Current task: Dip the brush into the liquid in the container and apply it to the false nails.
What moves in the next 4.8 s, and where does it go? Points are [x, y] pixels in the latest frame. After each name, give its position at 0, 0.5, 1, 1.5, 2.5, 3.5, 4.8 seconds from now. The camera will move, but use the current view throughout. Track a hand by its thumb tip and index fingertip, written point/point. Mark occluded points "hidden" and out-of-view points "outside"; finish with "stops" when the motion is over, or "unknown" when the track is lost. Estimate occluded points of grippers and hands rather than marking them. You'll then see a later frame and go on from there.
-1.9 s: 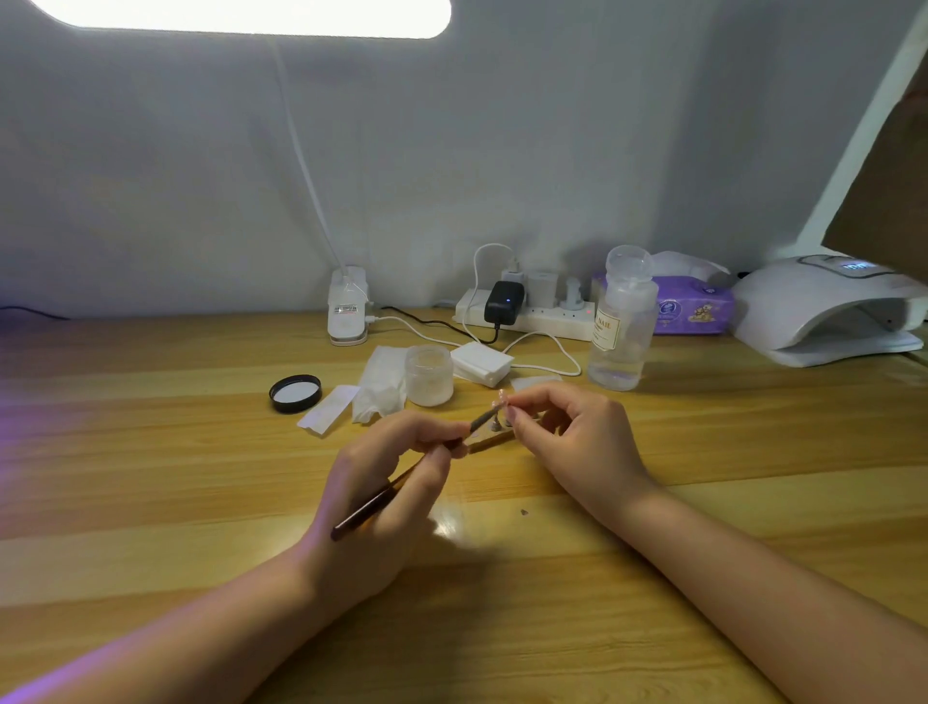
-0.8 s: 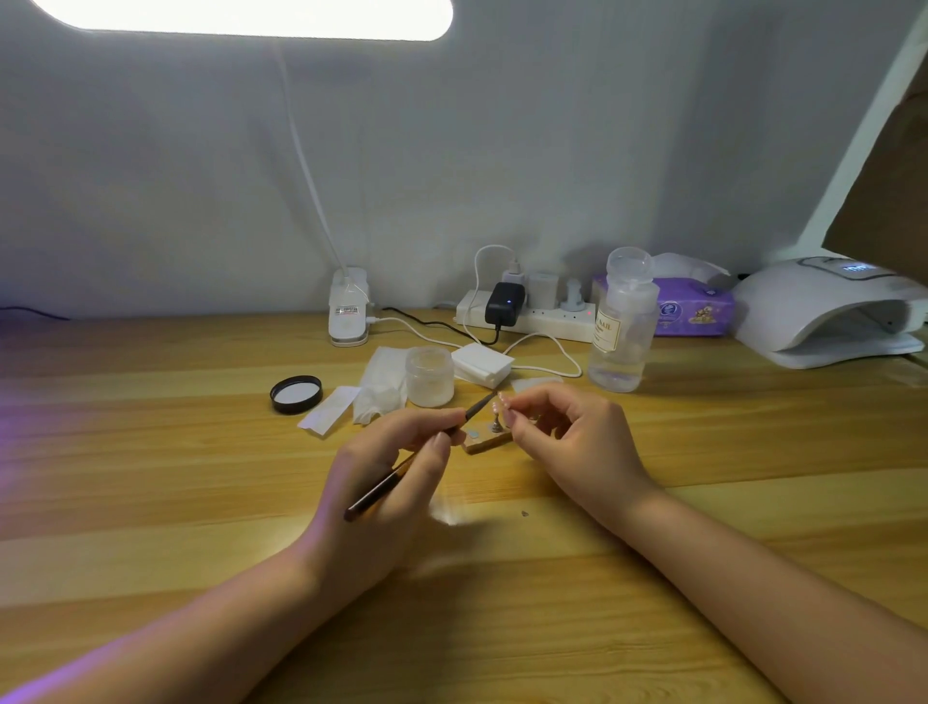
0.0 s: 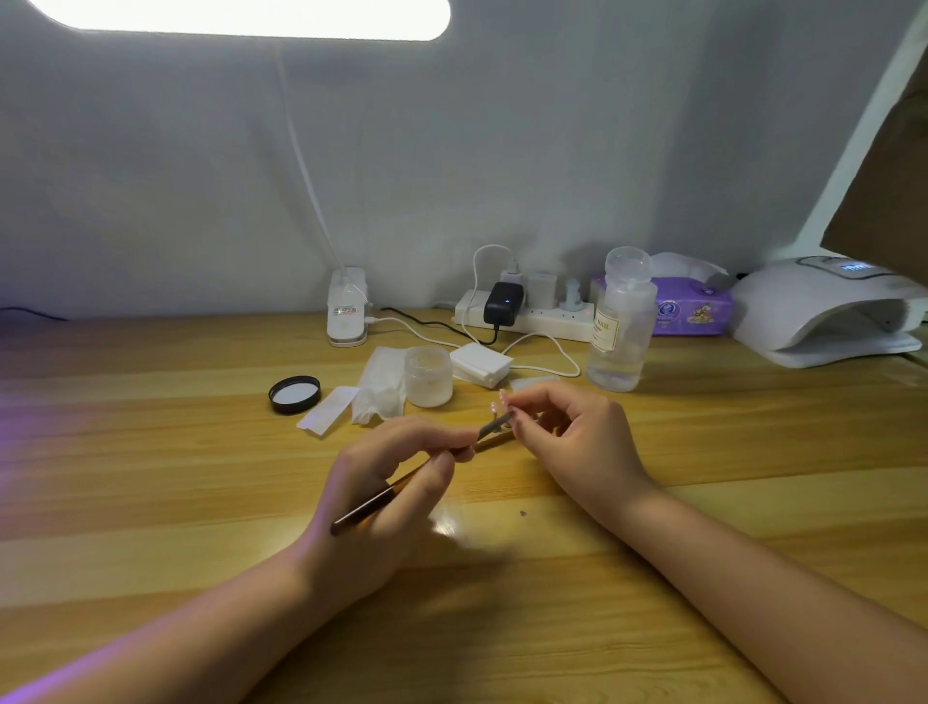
thin brown nail brush: [422, 470] [414, 434] [411, 433] [408, 432] [408, 443] stops
false nail on small metal holder: [506, 404] [514, 352] [509, 357] [510, 361] [510, 362] [505, 369] [507, 374]
left hand: [450, 450]/[483, 431] [448, 422]/[462, 390] [429, 407]/[461, 384] [419, 403]/[455, 386] [422, 411]/[461, 395] [434, 409]/[457, 387] [420, 409]/[453, 393]
right hand: [508, 413]/[496, 401] [517, 361]/[514, 346] [512, 365]/[505, 347] [508, 371]/[500, 356] [506, 377]/[500, 359] [508, 376]/[503, 366] [507, 387]/[503, 374]

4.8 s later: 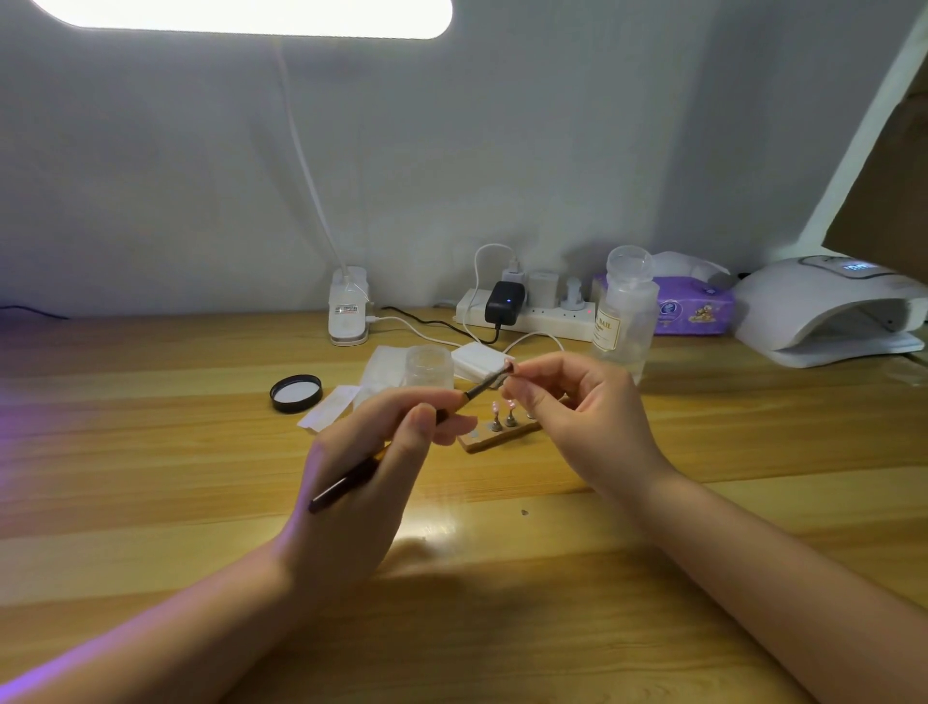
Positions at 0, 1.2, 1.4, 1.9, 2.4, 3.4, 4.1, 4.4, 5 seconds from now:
left hand: [421, 408]/[455, 392] [418, 411]/[449, 390] [429, 420]/[463, 409] [420, 417]/[459, 411] [423, 412]/[453, 392] [436, 423]/[466, 408] [418, 410]/[455, 398] [423, 413]/[453, 392] [428, 411]/[447, 389]

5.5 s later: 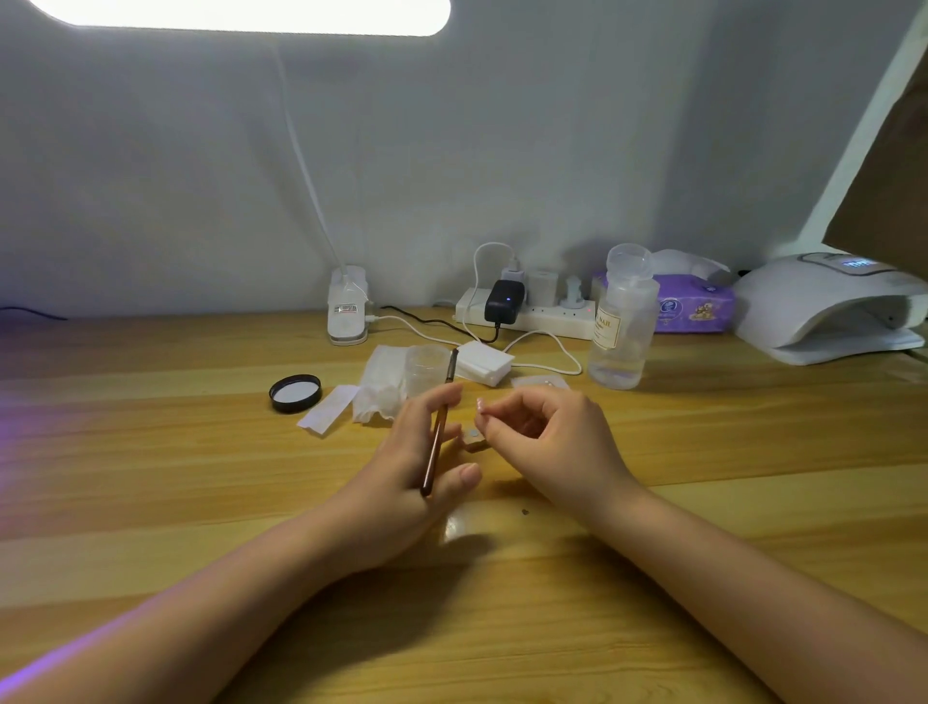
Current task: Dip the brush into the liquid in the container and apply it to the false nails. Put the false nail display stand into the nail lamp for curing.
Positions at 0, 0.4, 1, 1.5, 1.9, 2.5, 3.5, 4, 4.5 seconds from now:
thin brown nail brush: [439, 422] [442, 424] [429, 423] [422, 420] [412, 417] [414, 415] [771, 357] [800, 366] [839, 384]
false nail on small metal holder: [480, 412] [476, 434] [479, 425] [479, 425] [479, 425] [477, 395] hidden hidden hidden
wooden false nail display stand: [477, 441] [477, 441] [477, 441] [515, 427] [520, 428] [520, 420] outside [895, 345] [852, 330]
left hand: [486, 474]/[477, 384] [486, 478]/[476, 385] [473, 461]/[466, 387] [461, 450]/[455, 385] [452, 437]/[443, 378] [447, 422]/[452, 380] [770, 434]/[773, 391] [762, 484]/[771, 426] [823, 421]/[805, 440]
right hand: [479, 418]/[476, 418] [473, 422]/[475, 430] [559, 396]/[578, 404] [559, 423]/[562, 404] [558, 464]/[578, 454] [545, 437]/[559, 428] outside unknown

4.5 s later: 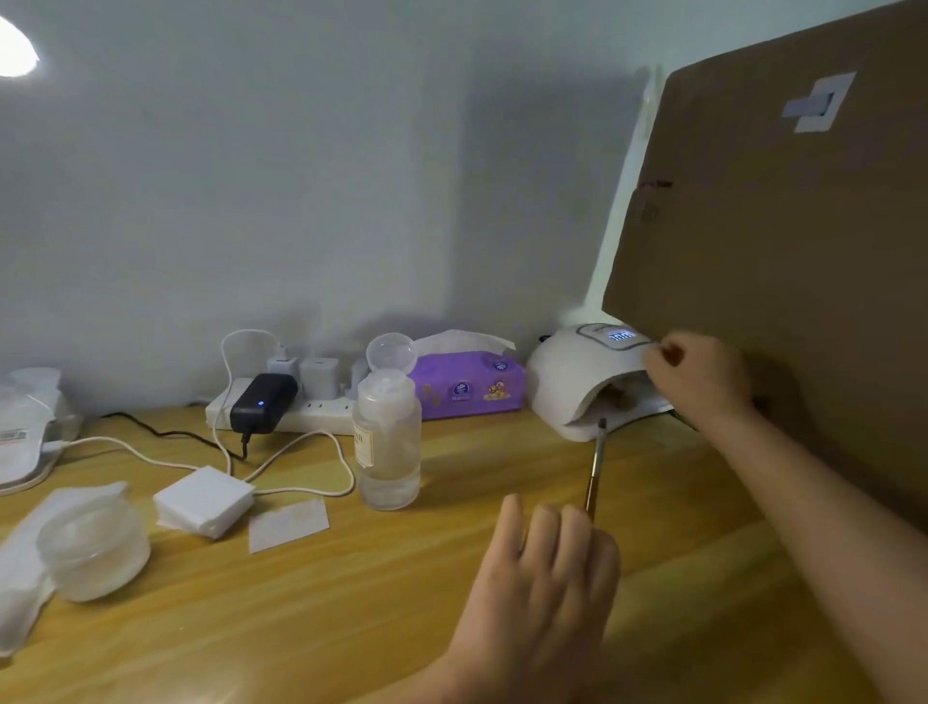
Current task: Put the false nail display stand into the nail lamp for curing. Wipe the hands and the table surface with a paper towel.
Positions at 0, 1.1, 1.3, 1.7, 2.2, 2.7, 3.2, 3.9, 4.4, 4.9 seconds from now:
thin brown nail brush: [592, 494] [494, 475] [413, 451] [207, 401] [187, 385] [105, 409] [1, 424] [65, 417] [61, 393] [12, 392]
white paper towel: [26, 563] [26, 563] [26, 563] [24, 542] [22, 516] [149, 486] [30, 522] outside outside [82, 525]
left hand: [575, 548]/[571, 559] [537, 555]/[507, 508] [407, 498]/[414, 493] [13, 508]/[12, 463] outside [132, 467]/[201, 459] [99, 509]/[131, 531] outside outside [108, 549]/[152, 555]
right hand: [651, 352]/[658, 373] [593, 374]/[581, 341] [460, 467]/[389, 428] [122, 471]/[172, 422] [219, 328]/[175, 360] [52, 388]/[84, 373] outside outside/[36, 408] [30, 424]/[66, 401] outside/[51, 410]

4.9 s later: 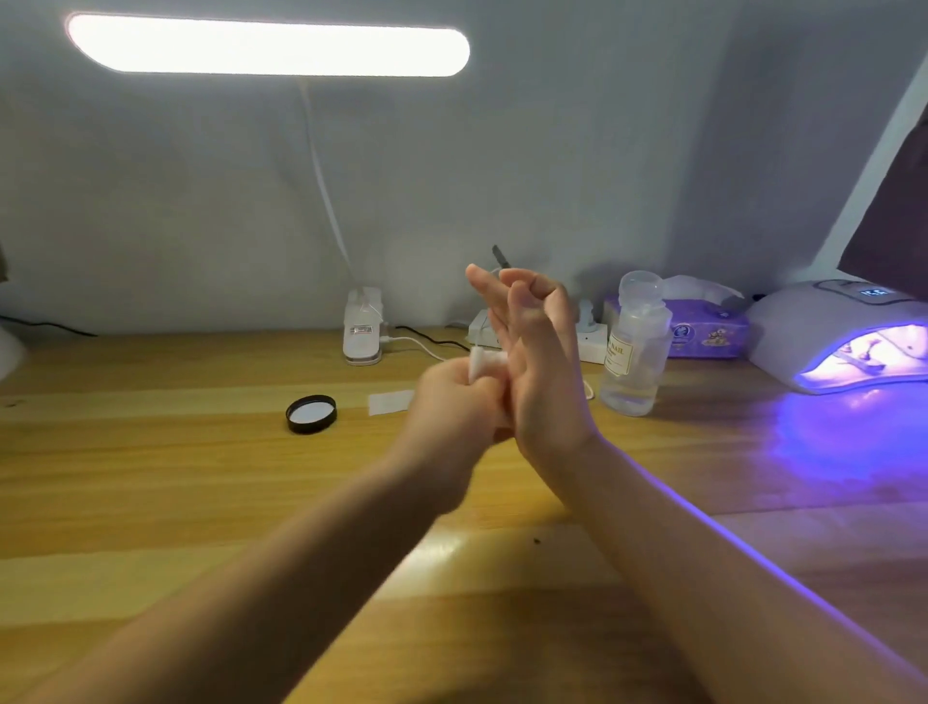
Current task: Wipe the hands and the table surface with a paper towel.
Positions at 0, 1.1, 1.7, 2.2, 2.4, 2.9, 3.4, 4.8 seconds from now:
thin brown nail brush: [506, 266] [562, 279] [569, 294] [563, 290] [561, 275] [542, 303] [564, 267] [585, 317]
white paper towel: [487, 364] [545, 441] [557, 412] [504, 367] [520, 416] [508, 385] [498, 391] [560, 475]
left hand: [496, 383]/[528, 389] [535, 458]/[592, 446] [544, 454]/[568, 362] [527, 431]/[552, 342] [544, 477]/[590, 405] [512, 435]/[552, 393] [459, 400]/[465, 387] [550, 470]/[566, 473]
right hand: [512, 283]/[503, 284] [574, 253]/[546, 269] [577, 251]/[542, 276] [559, 275]/[536, 273] [561, 270]/[542, 265] [522, 300]/[524, 297] [581, 274]/[561, 276] [561, 301]/[566, 319]

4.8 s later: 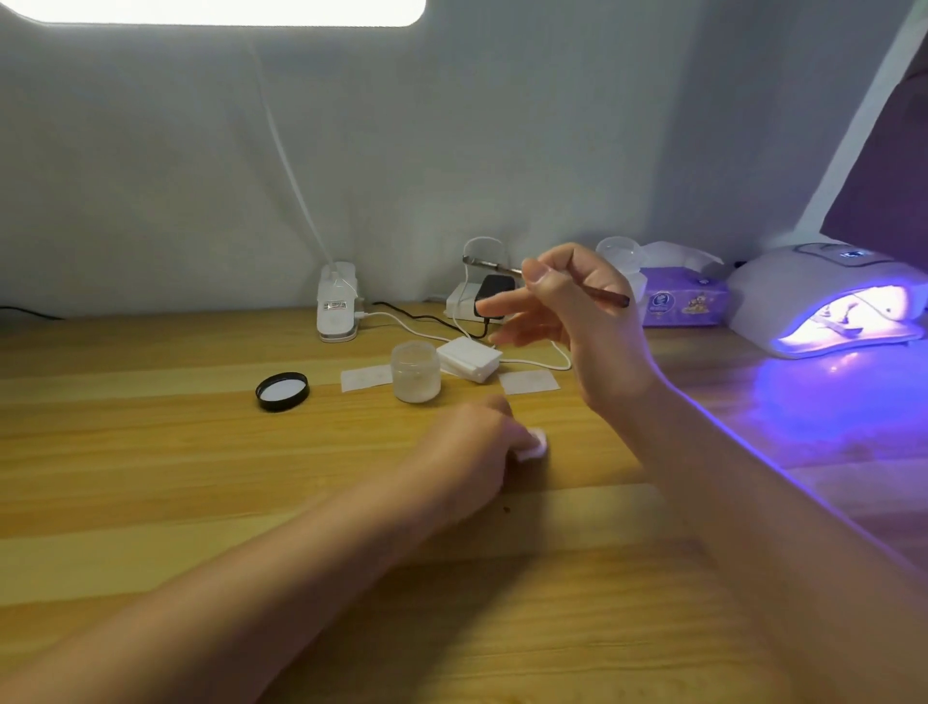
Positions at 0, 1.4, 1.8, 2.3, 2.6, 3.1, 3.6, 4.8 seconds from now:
thin brown nail brush: [548, 280] [501, 324] [487, 354] [449, 391] [342, 380] [85, 421] [114, 441] [282, 399]
white paper towel: [532, 444] [355, 411] [340, 300] [357, 364] stops
left hand: [523, 439]/[539, 442] [353, 400]/[357, 407] [321, 284]/[324, 287] [262, 307]/[286, 353] [39, 361]/[69, 391] outside outside outside
right hand: [523, 263]/[530, 283] [476, 322]/[472, 326] [458, 361]/[448, 352] [421, 389]/[419, 399] [314, 405]/[323, 399] [76, 471]/[47, 430] [114, 495]/[104, 482] [258, 459]/[244, 428]

